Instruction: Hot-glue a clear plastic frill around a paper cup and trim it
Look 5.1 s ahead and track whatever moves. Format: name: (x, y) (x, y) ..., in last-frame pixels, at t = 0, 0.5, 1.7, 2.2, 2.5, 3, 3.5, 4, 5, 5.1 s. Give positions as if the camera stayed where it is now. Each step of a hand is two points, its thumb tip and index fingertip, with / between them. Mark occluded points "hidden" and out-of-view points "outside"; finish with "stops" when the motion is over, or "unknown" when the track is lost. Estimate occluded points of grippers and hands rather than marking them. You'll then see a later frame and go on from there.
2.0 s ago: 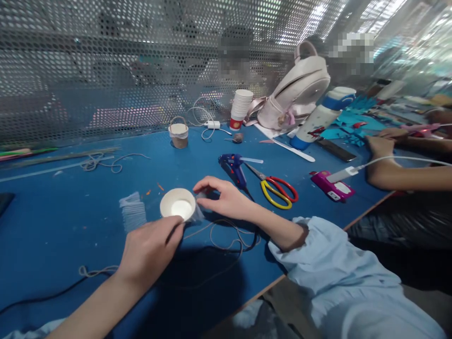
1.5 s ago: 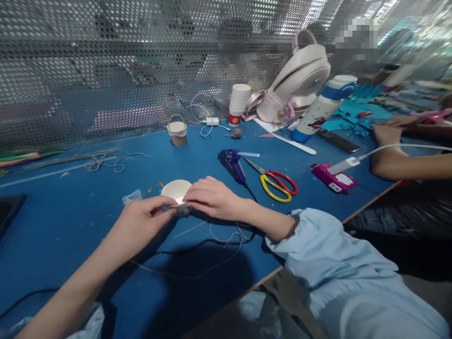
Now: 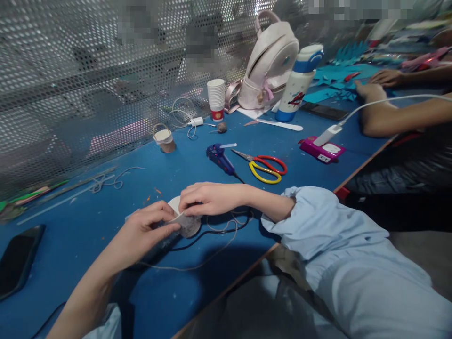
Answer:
cut-down paper cup: (185, 218) (172, 198) (176, 197) (179, 203) (180, 205) (180, 204) (178, 204) (177, 209) stops
clear pleated plastic frill: (169, 232) (166, 218) (161, 209) (154, 213) (150, 230) (151, 231) (153, 236) (152, 226) (141, 209) (141, 210)
left hand: (181, 223)/(180, 230) (173, 215)/(176, 216) (156, 202)/(165, 203) (153, 198)/(164, 195) (172, 208)/(172, 203) (172, 209)/(173, 212) (173, 214)/(176, 211) (162, 216)/(164, 207) (131, 204)/(132, 188) (131, 207)/(133, 190)
right hand: (184, 216)/(183, 219) (182, 206)/(180, 210) (186, 199)/(184, 203) (188, 196)/(187, 202) (189, 197)/(188, 203) (189, 197)/(186, 203) (186, 198)/(182, 197) (191, 207)/(187, 197) (187, 182)/(185, 175) (187, 181)/(186, 174)

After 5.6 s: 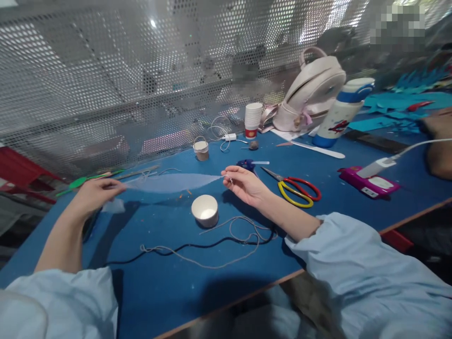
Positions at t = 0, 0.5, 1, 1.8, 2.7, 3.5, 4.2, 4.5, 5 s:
clear pleated plastic frill: (169, 183) (176, 207) (204, 184) (196, 189) (193, 190) (193, 199) (190, 193) (190, 194) (182, 205)
left hand: (129, 189)/(123, 190) (140, 200)/(134, 195) (208, 189)/(207, 189) (202, 189)/(203, 179) (203, 193)/(203, 169) (196, 198)/(197, 184) (193, 203)/(193, 182) (188, 199)/(191, 184) (190, 205)/(189, 204)
right hand: (225, 174)/(228, 170) (215, 182)/(218, 181) (213, 179)/(217, 181) (206, 182)/(197, 176) (202, 186)/(199, 187) (203, 196)/(201, 196) (209, 186)/(209, 184) (207, 187)/(209, 183) (216, 196)/(211, 201)

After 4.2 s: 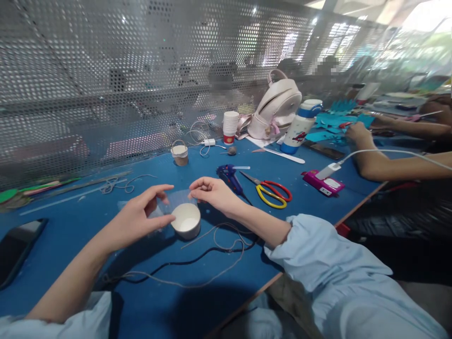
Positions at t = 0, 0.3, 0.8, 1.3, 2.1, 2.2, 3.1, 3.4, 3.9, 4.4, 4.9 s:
clear pleated plastic frill: (169, 202) (170, 203) (160, 217) (171, 200) (166, 208) (167, 204) (149, 147) (123, 136) (88, 154) (131, 203) (161, 198)
left hand: (174, 213)/(173, 188) (168, 209)/(170, 191) (170, 215)/(168, 214) (157, 200)/(157, 207) (164, 186)/(161, 179) (164, 177)/(161, 167) (95, 109)/(85, 114) (30, 90)/(6, 89) outside (69, 188)/(52, 189) (161, 196)/(169, 184)
right hand: (191, 193)/(191, 190) (189, 195)/(191, 190) (200, 203)/(195, 209) (205, 213)/(197, 217) (182, 172)/(175, 172) (178, 168)/(168, 167) (166, 164)/(160, 163) (170, 160)/(167, 160) (167, 174)/(171, 170) (172, 193)/(171, 189) (174, 193)/(166, 192)

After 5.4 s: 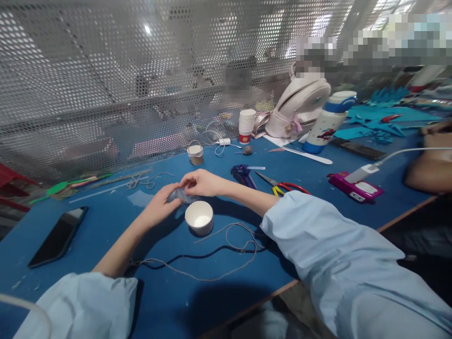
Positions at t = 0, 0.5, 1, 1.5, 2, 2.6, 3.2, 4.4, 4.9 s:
clear pleated plastic frill: (177, 196) (186, 199) (175, 213) (158, 199) (161, 203) stops
blue hot glue gun: (242, 174) (242, 174) (242, 174) (243, 175) (244, 170) (240, 180) (227, 202) (222, 213) (222, 216)
left hand: (182, 199)/(185, 186) (191, 197)/(189, 198) (191, 198)/(188, 201) (181, 204)/(185, 204) (198, 220)/(197, 201) (203, 220)/(192, 202) (205, 218)/(195, 200) (210, 223)/(199, 204) (210, 223)/(199, 205)
right hand: (187, 192)/(180, 190) (192, 192)/(187, 186) (210, 194)/(204, 191) (244, 181)/(247, 178) (240, 177)/(241, 178) (232, 189)/(234, 190) (225, 215)/(230, 216) (225, 227)/(221, 220) (228, 228)/(223, 221)

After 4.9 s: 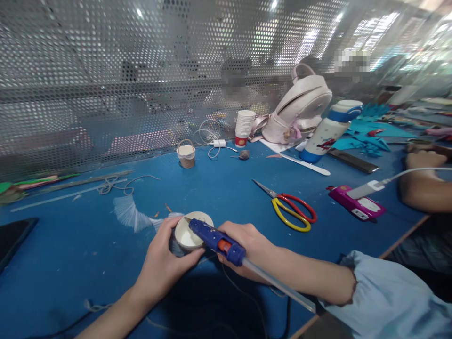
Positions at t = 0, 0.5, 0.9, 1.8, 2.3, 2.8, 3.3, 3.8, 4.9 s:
blue hot glue gun: (217, 241) (217, 241) (216, 241) (216, 240) (216, 241) (217, 241) (216, 242) (217, 240) (225, 187)
right hand: (222, 251)/(216, 243) (222, 253)/(216, 243) (221, 256)/(216, 243) (222, 253)/(217, 243) (220, 252)/(217, 244) (219, 252)/(218, 243) (220, 254)/(217, 245) (219, 252)/(219, 243) (221, 193)/(221, 195)

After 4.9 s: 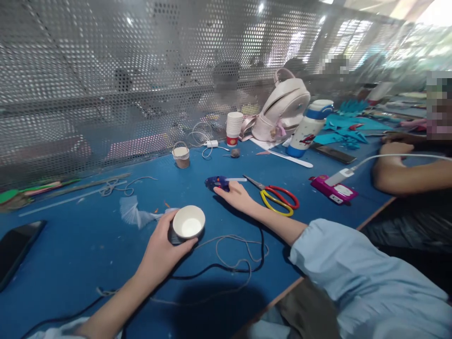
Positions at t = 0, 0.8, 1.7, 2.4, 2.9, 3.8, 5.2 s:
clear pleated plastic frill: (138, 216) (158, 208) (160, 209) (161, 221) (137, 210) stops
left hand: (193, 235)/(181, 212) (171, 208)/(169, 182) (176, 208)/(178, 208) (168, 211)/(171, 213) (170, 218)/(176, 214) (170, 222)/(176, 214) (171, 223)/(176, 213)
right hand: (214, 188)/(215, 191) (203, 198)/(199, 195) (188, 202)/(184, 203) (184, 202)/(177, 206) (184, 203)/(176, 208) (176, 209)/(176, 211) (184, 207)/(176, 212)

